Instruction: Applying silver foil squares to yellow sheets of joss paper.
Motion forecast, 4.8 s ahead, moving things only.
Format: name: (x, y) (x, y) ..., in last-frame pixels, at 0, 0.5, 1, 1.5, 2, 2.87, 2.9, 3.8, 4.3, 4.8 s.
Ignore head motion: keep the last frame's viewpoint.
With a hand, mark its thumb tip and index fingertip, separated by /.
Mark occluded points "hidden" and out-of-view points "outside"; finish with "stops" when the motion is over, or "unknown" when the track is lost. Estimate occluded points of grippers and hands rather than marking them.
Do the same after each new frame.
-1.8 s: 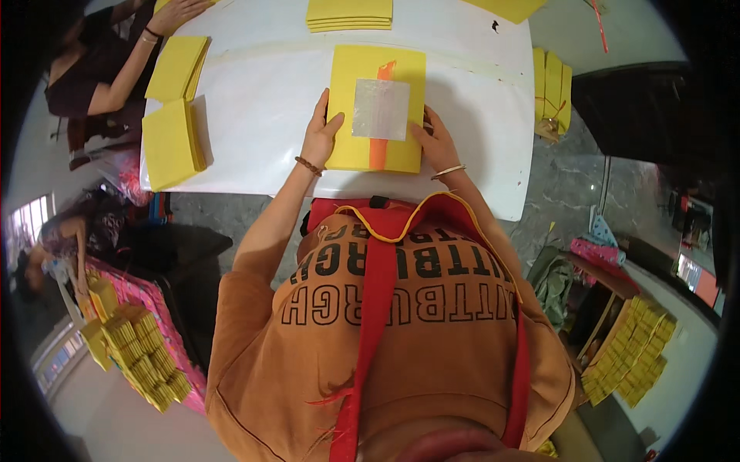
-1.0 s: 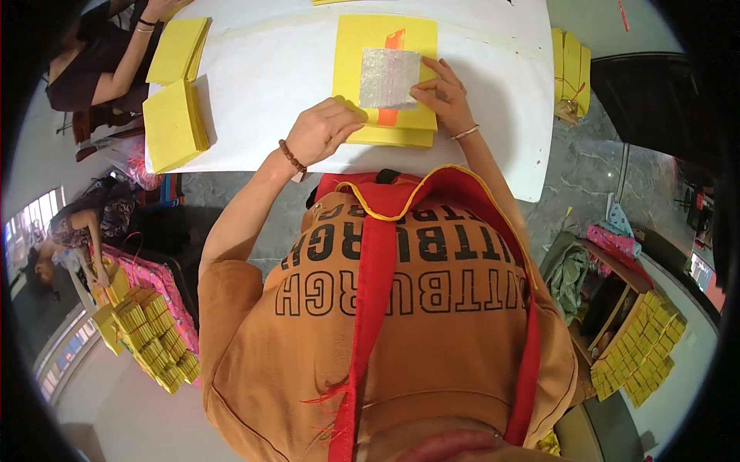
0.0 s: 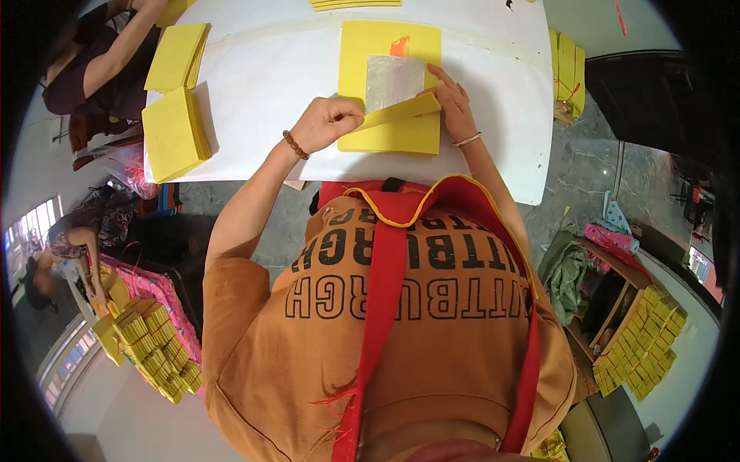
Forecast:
left hand: (358, 119)/(358, 121) (357, 118)/(358, 123) (356, 118)/(357, 124) (356, 117)/(358, 122) (361, 122)/(373, 110) (367, 155)/(385, 127) (367, 155)/(385, 127) (364, 154)/(381, 126) (364, 150)/(378, 126) (365, 130)/(366, 126)
right hand: (439, 88)/(421, 94) (439, 92)/(422, 95) (439, 90)/(420, 93) (435, 95)/(422, 95) (423, 114)/(421, 98) (424, 115)/(419, 98) (425, 115)/(419, 98) (425, 111)/(420, 95) (424, 111)/(421, 95) (459, 95)/(455, 86)

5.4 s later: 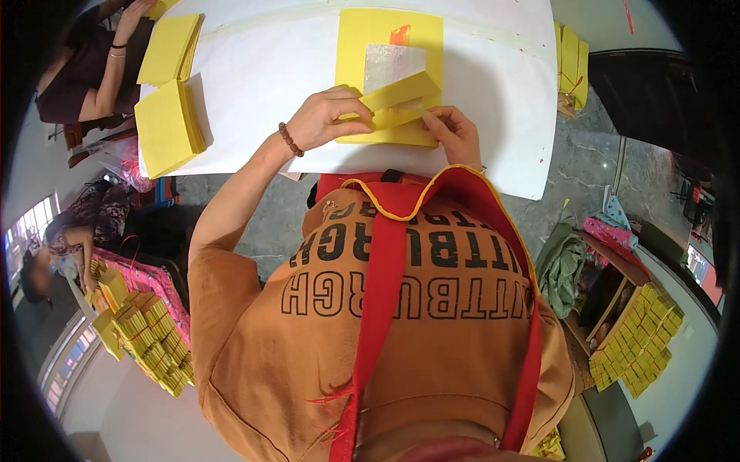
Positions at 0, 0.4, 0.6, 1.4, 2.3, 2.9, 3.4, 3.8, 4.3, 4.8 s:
right hand: (427, 118)/(425, 115) (432, 116)/(427, 117) (439, 118)/(432, 117) (427, 109)/(434, 92) (414, 112)/(415, 94) (412, 110)/(408, 94) (429, 116)/(416, 103) (421, 101)/(420, 94) (423, 92)/(427, 79) (421, 88)/(427, 75)

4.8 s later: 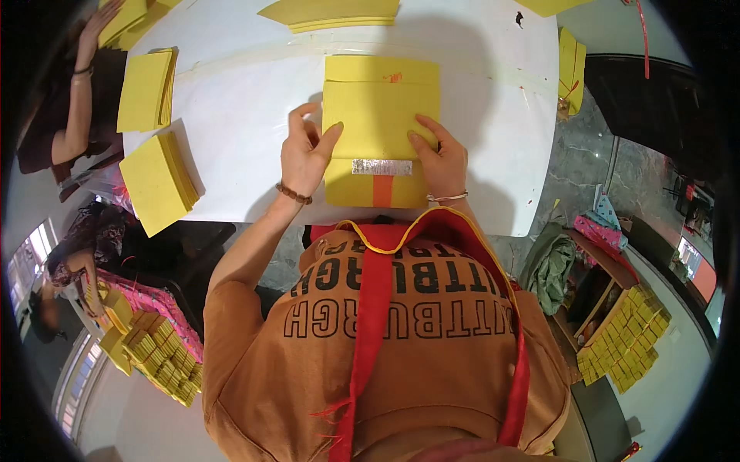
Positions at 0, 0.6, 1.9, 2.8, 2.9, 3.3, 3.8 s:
thin bundle of yellow joss sheets: (380, 120) (383, 117) (383, 116) outside outside outside outside
pile of folded yellow joss paper: (338, 13) (338, 13) (338, 13) (338, 13) (338, 13) outside outside
left hand: (338, 129)/(326, 119) (394, 144)/(395, 99) (370, 135)/(388, 105) (334, 16)/outside (335, 18)/outside outside/(293, 1) (327, 9)/outside
right hand: (413, 136)/(420, 119) (385, 143)/(393, 104) (401, 93)/(393, 77) (401, 1)/outside (385, 1)/outside (379, 6)/outside (390, 9)/outside

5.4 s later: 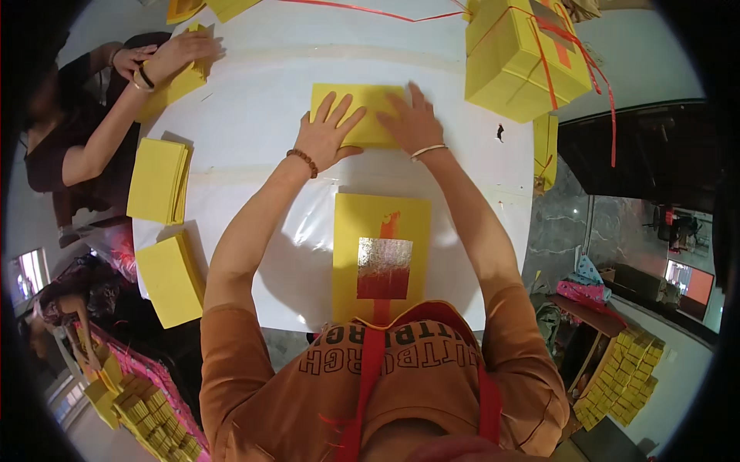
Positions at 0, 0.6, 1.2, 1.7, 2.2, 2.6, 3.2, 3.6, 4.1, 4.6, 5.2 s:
left hand: (360, 151)/(364, 110) (359, 141)/(360, 99) (322, 182)/(306, 154) (343, 262)/(332, 234) (350, 265)/(334, 235) (357, 303)/(363, 283) (358, 303)/(359, 297) (359, 299)/(354, 295) (355, 289)/(352, 288) (355, 288)/(353, 289) (359, 288)/(359, 275)
right hand: (374, 119)/(386, 94) (368, 113)/(374, 81) (452, 242)/(448, 227) (438, 255)/(425, 227) (441, 251)/(428, 226) (421, 278)/(417, 265) (429, 273)/(414, 265) (435, 269)/(416, 265) (420, 277)/(415, 266) stops

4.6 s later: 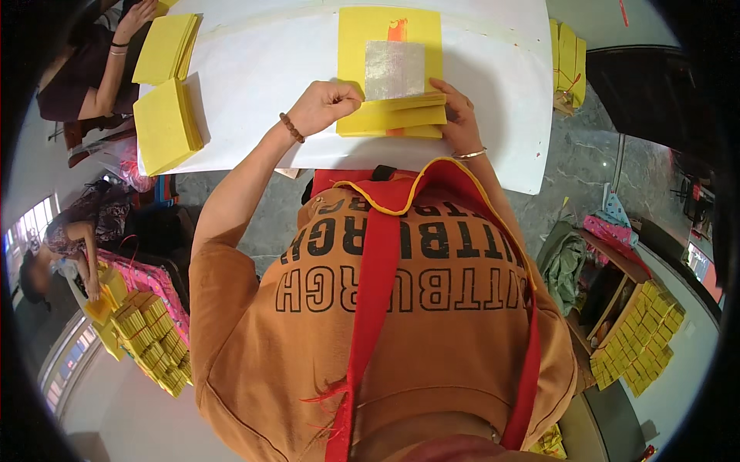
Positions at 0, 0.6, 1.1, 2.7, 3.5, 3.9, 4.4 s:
thin bundle of yellow joss sheets: (391, 68) (392, 66) (392, 70) (391, 71) (388, 65) (389, 67) outside
left hand: (356, 104)/(354, 110) (361, 107)/(361, 95) (347, 98)/(365, 82) (366, 67)/(349, 46) (373, 75)/(374, 46) (387, 108)/(385, 58) outside
right hand: (429, 119)/(429, 96) (428, 107)/(428, 93) (442, 103)/(430, 95) (429, 85)/(434, 72) (379, 97)/(384, 64) (397, 87)/(403, 46) (496, 65)/(489, 53)

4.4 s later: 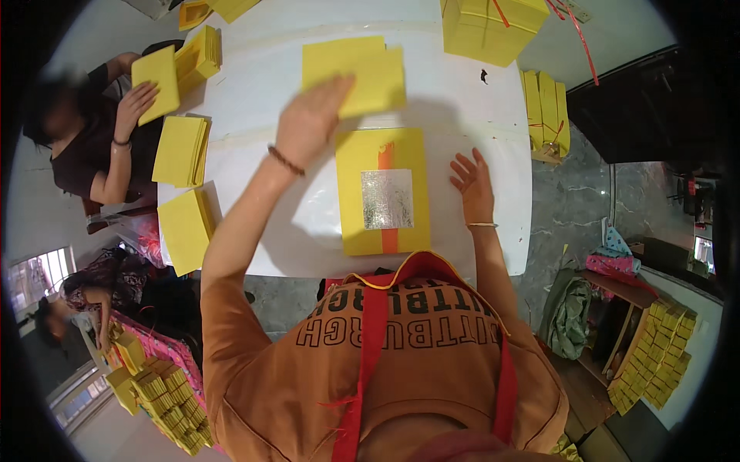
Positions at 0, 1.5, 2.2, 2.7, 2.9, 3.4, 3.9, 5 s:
thin bundle of yellow joss sheets: (361, 83) (346, 64) hidden hidden hidden hidden hidden hidden
left hand: (338, 116)/(356, 82) (350, 96)/(355, 59) (370, 250)/(379, 226) (371, 231)/(369, 227) (368, 230)/(369, 227) (365, 226)/(367, 227) (364, 224)/(367, 221) (345, 198)/(348, 200)
right hand: (476, 165)/(470, 150) (421, 203)/(421, 184) (413, 199)/(413, 193) (421, 191)/(413, 191) (422, 189)/(414, 190) (431, 188)/(415, 190) (420, 205)/(413, 192) (415, 198)/(420, 181)

